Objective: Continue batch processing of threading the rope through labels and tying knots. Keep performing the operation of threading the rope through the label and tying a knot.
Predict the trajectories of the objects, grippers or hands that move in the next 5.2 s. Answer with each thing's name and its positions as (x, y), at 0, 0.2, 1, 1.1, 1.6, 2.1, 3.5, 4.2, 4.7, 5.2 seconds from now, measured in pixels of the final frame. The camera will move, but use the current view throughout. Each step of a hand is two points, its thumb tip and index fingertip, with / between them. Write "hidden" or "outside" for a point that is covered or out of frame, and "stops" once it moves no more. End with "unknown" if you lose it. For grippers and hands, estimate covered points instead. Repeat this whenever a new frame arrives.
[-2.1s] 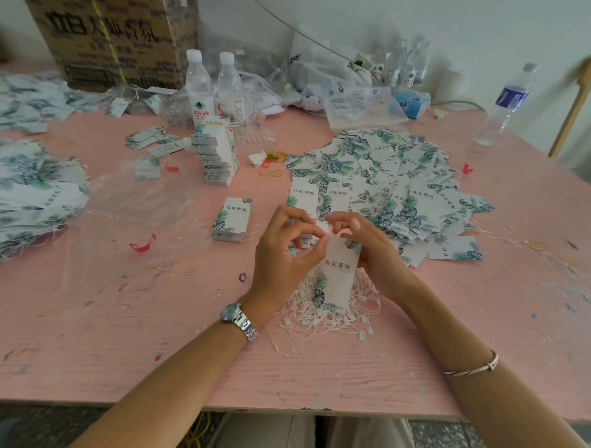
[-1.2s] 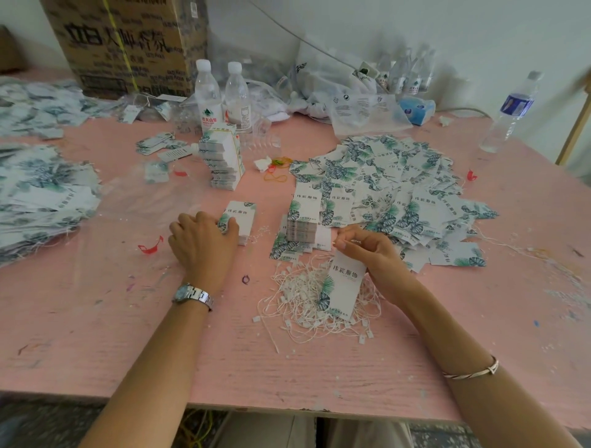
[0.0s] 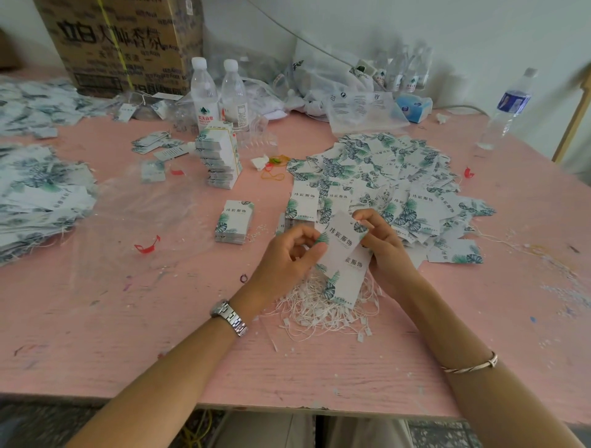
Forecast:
white leaf-print label: (348, 280) (348, 281) (345, 287) (345, 289) (343, 292) (343, 280) (341, 290) (341, 293) (341, 294) (342, 287)
white leaf-print label: (338, 243) (338, 243) (331, 270) (329, 274) (323, 273) (322, 267) (326, 282) (326, 286) (326, 289) (324, 281)
white tag string: hidden hidden (332, 234) (331, 236) (333, 240) (317, 235) (328, 244) (332, 250) (332, 253) (345, 230)
left hand: (323, 246)/(323, 242) (325, 246)/(322, 245) (333, 238)/(330, 234) (330, 239)/(327, 238) (308, 232)/(305, 235) (288, 216)/(288, 218) (325, 243)/(320, 242) (332, 247)/(323, 249) (332, 250)/(325, 251) (319, 232)/(323, 224)
right hand: (352, 233)/(354, 220) (352, 239)/(353, 222) (343, 253)/(338, 242) (338, 252)/(335, 242) (353, 252)/(342, 247) (348, 240)/(347, 233) (330, 244)/(328, 243) (332, 248)/(332, 251) (334, 251)/(332, 253) (352, 223)/(351, 226)

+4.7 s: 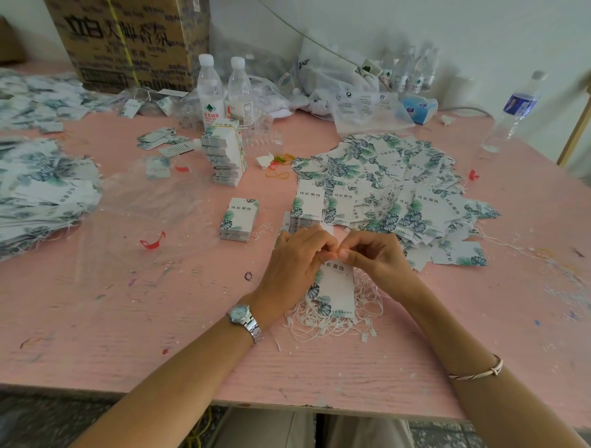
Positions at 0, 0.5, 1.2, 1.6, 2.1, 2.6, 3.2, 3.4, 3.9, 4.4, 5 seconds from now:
white leaf-print label: (345, 294) (347, 287) (354, 265) (331, 244) hidden hidden hidden hidden hidden hidden hidden
white leaf-print label: (332, 288) (331, 279) (340, 256) (323, 236) (428, 201) (425, 207) stops
white tag string: (337, 252) (351, 230) (359, 222) hidden hidden hidden hidden hidden hidden hidden hidden
white tag string: hidden hidden hidden hidden hidden hidden (331, 242) (332, 241) (337, 233) (352, 221) (340, 237)
left hand: (337, 249)/(330, 250) (325, 231)/(328, 223) (327, 237)/(328, 221) (306, 222)/(298, 209) (320, 231)/(315, 218) (320, 247)/(309, 247) (330, 244)/(324, 241) (328, 240)/(323, 240) (327, 236)/(324, 242) (319, 227)/(318, 233) (331, 241)/(328, 242)
right hand: (339, 250)/(337, 252) (358, 223)/(357, 226) (366, 223)/(365, 217) (331, 248)/(340, 223) (431, 212)/(440, 198) (409, 218)/(419, 205) (329, 247)/(330, 242) (333, 240)/(332, 242) (348, 232)/(349, 240) (380, 210)/(373, 219) (346, 233)/(335, 248)

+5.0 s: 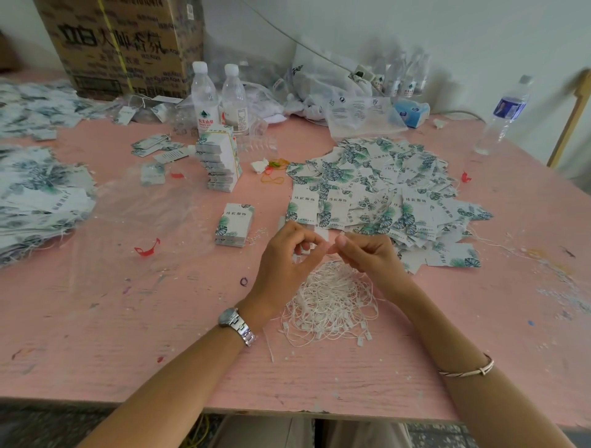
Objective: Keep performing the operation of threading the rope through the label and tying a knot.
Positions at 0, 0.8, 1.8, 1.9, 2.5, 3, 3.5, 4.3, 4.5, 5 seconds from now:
white leaf-print label: (303, 203) (303, 203) (303, 203) (303, 203) (303, 203) (304, 205) (322, 218) (318, 255) (323, 260) (325, 265)
white tag string: (334, 241) (345, 231) (328, 243) (325, 243) (328, 240) (332, 235) (345, 219) (329, 226) (335, 227) (324, 229)
left hand: (325, 246)/(322, 246) (334, 257)/(327, 255) (325, 241)/(326, 237) (325, 241)/(323, 234) (306, 229)/(301, 215) (288, 224)/(289, 213) (310, 223)/(303, 229) (303, 224)/(299, 211) (311, 227)/(304, 213) (322, 236)/(319, 228)
right hand: (340, 237)/(329, 252) (354, 204)/(352, 207) (324, 249)/(326, 254) (325, 250)/(325, 254) (330, 240)/(329, 244) (333, 235)/(332, 238) (352, 215)/(352, 217) (330, 231)/(331, 233) (336, 226)/(335, 229) (334, 241)/(326, 233)

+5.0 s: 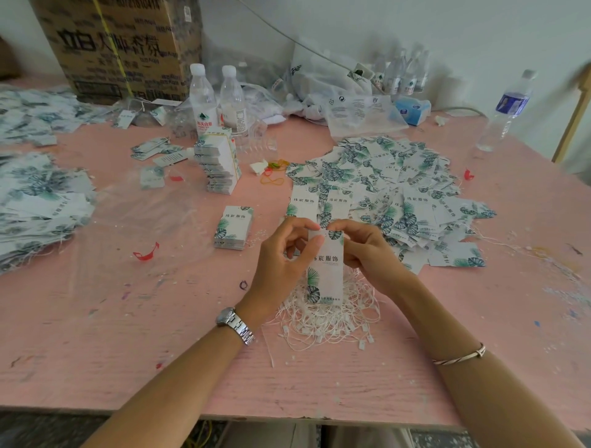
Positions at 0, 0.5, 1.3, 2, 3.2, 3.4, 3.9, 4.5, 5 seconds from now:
white leaf-print label: (325, 268) (323, 271) (329, 278) (327, 278) (339, 284) (340, 284) (338, 285) (335, 274) (339, 283)
white leaf-print label: (234, 224) (234, 224) (234, 224) (223, 205) (326, 258) (323, 263) (319, 269) (308, 266) (316, 271)
left hand: (321, 238)/(318, 229) (317, 238)/(313, 235) (242, 213)/(222, 202) (215, 205)/(208, 216) (316, 247)/(300, 262) (319, 242)/(303, 230) (316, 241)/(311, 243) (298, 225)/(298, 225) (309, 231)/(309, 222)
right hand: (334, 242)/(325, 234) (332, 225)/(318, 227) (324, 239)/(324, 246) (321, 240)/(322, 245) (333, 242)/(326, 237) (330, 240)/(325, 240) (330, 232)/(322, 237) (351, 223)/(352, 221) (356, 212)/(343, 209)

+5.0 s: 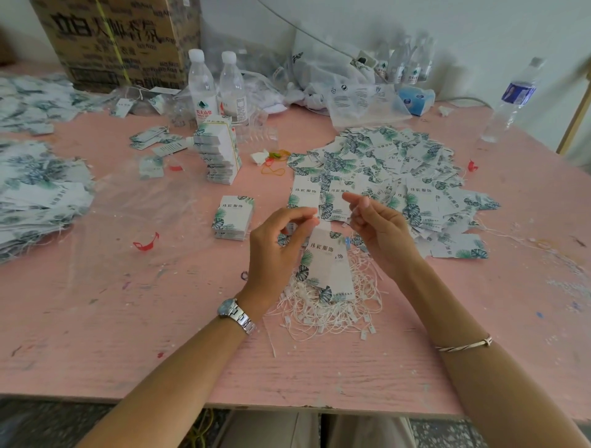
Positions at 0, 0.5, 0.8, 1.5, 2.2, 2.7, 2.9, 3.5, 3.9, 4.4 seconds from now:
white leaf-print label: (341, 273) (342, 275) (342, 276) (343, 273) (343, 275) (343, 275) (342, 275) (339, 281) (345, 276) (330, 230)
white leaf-print label: (319, 260) (321, 264) (322, 266) (324, 267) (323, 269) (322, 268) (322, 268) (330, 268) (340, 265) (315, 225)
white tag string: (331, 218) (330, 225) (326, 230) (326, 236) (322, 237) (320, 236) (324, 234) (350, 219) (364, 211) hidden
left hand: (311, 222)/(311, 212) (320, 230)/(318, 223) (320, 233)/(319, 229) (322, 239)/(320, 239) (324, 241)/(316, 241) (324, 238)/(317, 239) (326, 236)/(321, 236) (321, 232)/(326, 214) (334, 245)/(339, 231) (305, 216)/(297, 210)
right hand: (359, 202)/(346, 199) (341, 218)/(335, 220) (328, 228)/(328, 227) (324, 229)/(324, 230) (322, 228)/(325, 241) (318, 231)/(321, 240) (322, 227)/(324, 239) (361, 200)/(357, 207) (381, 190)/(378, 195) (340, 212)/(333, 210)

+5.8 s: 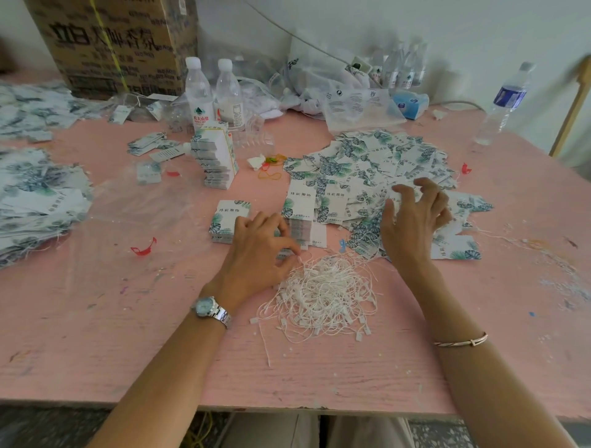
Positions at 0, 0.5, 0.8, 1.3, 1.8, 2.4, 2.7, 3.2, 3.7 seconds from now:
white tag string: hidden hidden (308, 244) (300, 232) (286, 236) (314, 216) (299, 232) (295, 221) (356, 222)
left hand: (299, 257)/(299, 250) (307, 255)/(299, 247) (309, 234)/(300, 232) (273, 209)/(269, 213) (250, 210)/(252, 210) (268, 210)/(266, 212) (274, 213)/(272, 215) (254, 216)/(257, 213) (315, 246)/(312, 248)
right hand: (391, 201)/(396, 190) (358, 210)/(353, 202) (307, 248)/(306, 249) (316, 256)/(319, 259) (312, 266)/(315, 266) (357, 221)/(354, 221) (319, 257)/(320, 254) (332, 230)/(334, 230) (390, 187)/(388, 190)

